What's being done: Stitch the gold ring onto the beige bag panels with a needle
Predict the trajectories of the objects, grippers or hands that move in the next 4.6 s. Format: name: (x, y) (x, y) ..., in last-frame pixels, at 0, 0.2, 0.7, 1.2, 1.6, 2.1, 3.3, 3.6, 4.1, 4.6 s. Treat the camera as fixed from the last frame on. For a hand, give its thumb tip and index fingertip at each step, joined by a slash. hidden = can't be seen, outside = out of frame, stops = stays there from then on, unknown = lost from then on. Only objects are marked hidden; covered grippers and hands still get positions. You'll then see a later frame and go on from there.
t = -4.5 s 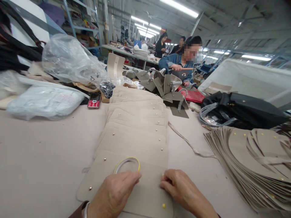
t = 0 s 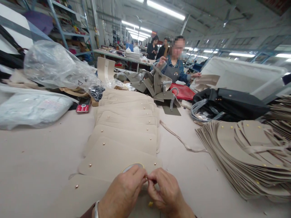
yellow tape roll: (134, 173) (134, 164) (133, 160) (130, 159) (125, 145) (126, 157) (130, 155) (131, 155) (130, 155) (128, 152)
beige bag panel with studs: (122, 165) (122, 165) (122, 165) (122, 165) (121, 169) (122, 172) stops
beige bag panel with studs: (127, 143) (127, 143) (127, 143) (127, 143) (124, 144) (123, 148) (123, 148) (123, 148) (123, 148) (119, 161)
left hand: (140, 178)/(145, 184) (144, 174)/(147, 182) (140, 171)/(141, 173) (138, 170)/(139, 172) (131, 153)/(134, 155) (131, 165)/(140, 155) (139, 164)/(140, 167) (140, 166)/(139, 168) (137, 163)/(139, 166) (135, 159)/(140, 159)
right hand: (154, 180)/(148, 185) (154, 170)/(152, 175) (155, 161)/(157, 167) (156, 162)/(156, 161) (155, 164)/(153, 167) (154, 165)/(151, 166) (152, 156)/(153, 161) (150, 158)/(150, 164) (153, 160)/(151, 162) (149, 162)/(150, 168)

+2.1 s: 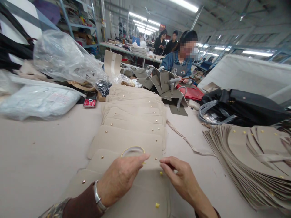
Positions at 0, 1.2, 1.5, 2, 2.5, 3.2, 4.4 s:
yellow tape roll: (133, 157) (136, 154) (137, 154) (136, 154) (135, 151) (141, 159) (139, 150)
beige bag panel with studs: (130, 146) (130, 146) (130, 146) (130, 146) (125, 159) (125, 164) (125, 164)
left hand: (139, 165)/(148, 156) (146, 164)/(146, 167) (146, 165)/(146, 167) (143, 162)/(145, 165) (143, 159)/(147, 159) (148, 164)/(151, 168) (146, 160)/(147, 162)
right hand: (162, 167)/(158, 167) (159, 156)/(159, 161) (156, 158)/(156, 164) (160, 160)/(157, 162) (155, 162)/(156, 168) (158, 167)/(153, 170) (159, 149)/(160, 146)

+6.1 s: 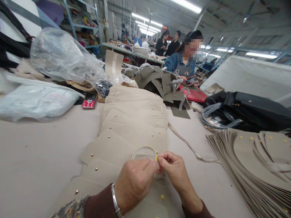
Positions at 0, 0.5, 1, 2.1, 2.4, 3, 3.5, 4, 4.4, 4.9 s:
yellow tape roll: (144, 158) (139, 148) (137, 149) (141, 158) (141, 159) (142, 155) (141, 155) (139, 156) (141, 157) (145, 161)
left hand: (152, 165)/(153, 172) (148, 158)/(148, 161) (144, 156)/(146, 159) (151, 169)/(155, 155) (149, 167)/(151, 170) (150, 168)/(150, 170) (149, 168)/(149, 170) (147, 165)/(149, 168) (150, 164)/(157, 155) (152, 169)/(156, 167)
right hand: (157, 157)/(158, 163) (157, 152)/(157, 158) (163, 152)/(161, 153) (157, 168)/(152, 170) (159, 169)/(155, 173) (159, 151)/(161, 157) (159, 152)/(158, 150) (158, 152)/(157, 156) (161, 167)/(158, 168) (162, 171)/(156, 174)

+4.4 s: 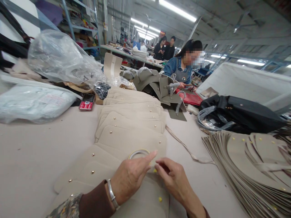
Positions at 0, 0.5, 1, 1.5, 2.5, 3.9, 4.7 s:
yellow tape roll: (139, 159) (143, 163) (144, 156) (140, 155) (139, 154) (145, 149) (139, 150)
left hand: (148, 166)/(155, 157) (150, 170)/(154, 169) (152, 164)/(152, 170) (148, 163)/(149, 166) (148, 162)/(149, 165) (148, 158)/(152, 163) (144, 159)/(147, 162)
right hand: (158, 169)/(156, 170) (159, 173)/(154, 176) (163, 160)/(163, 165) (160, 161)/(160, 167) (160, 160)/(159, 165) (166, 150)/(165, 154) (162, 151)/(162, 149)

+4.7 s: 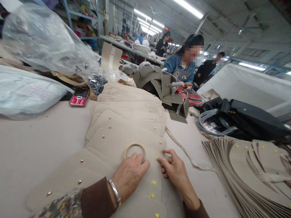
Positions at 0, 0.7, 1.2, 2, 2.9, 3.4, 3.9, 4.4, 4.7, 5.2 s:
yellow tape roll: (135, 155) (134, 156) (133, 141) (136, 163) (135, 153) (134, 157) (134, 157) (134, 157) (135, 154) (140, 164)
left hand: (140, 166)/(143, 169) (138, 167)/(143, 169) (137, 150)/(140, 153) (147, 177)/(153, 163) (143, 161)/(143, 165) (143, 165)/(143, 170) (143, 165)/(143, 169) (143, 166)/(144, 170) (141, 163)/(143, 166) (150, 176)/(156, 163)
right hand: (160, 157)/(161, 154) (158, 163)/(155, 168) (162, 165)/(161, 161) (152, 176)/(146, 177) (162, 165)/(161, 170) (158, 170)/(158, 175) (162, 170)/(163, 168) (159, 170)/(156, 174) (157, 177)/(156, 187) (157, 175)/(152, 178)

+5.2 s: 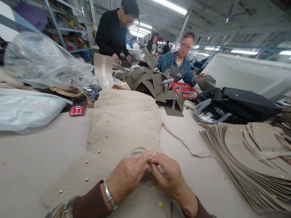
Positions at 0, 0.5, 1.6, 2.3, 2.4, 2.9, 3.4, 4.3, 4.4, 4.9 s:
yellow tape roll: (137, 157) (141, 154) (138, 150) (133, 152) (133, 153) (131, 158) (130, 144) (126, 149) stops
left hand: (147, 166)/(151, 155) (150, 161)/(150, 168) (142, 159)/(146, 162) (143, 158)/(147, 149) (143, 159)/(147, 147) (140, 161)/(141, 168) (140, 148)/(139, 152) (133, 155)/(135, 157) stops
right hand: (153, 164)/(149, 167) (156, 157)/(156, 163) (159, 153)/(158, 157) (154, 156)/(150, 154) (151, 158)/(146, 155) (150, 163)/(144, 166) (152, 147)/(152, 150) (150, 155)/(150, 151) (152, 155)/(152, 156) (150, 156)/(148, 159)

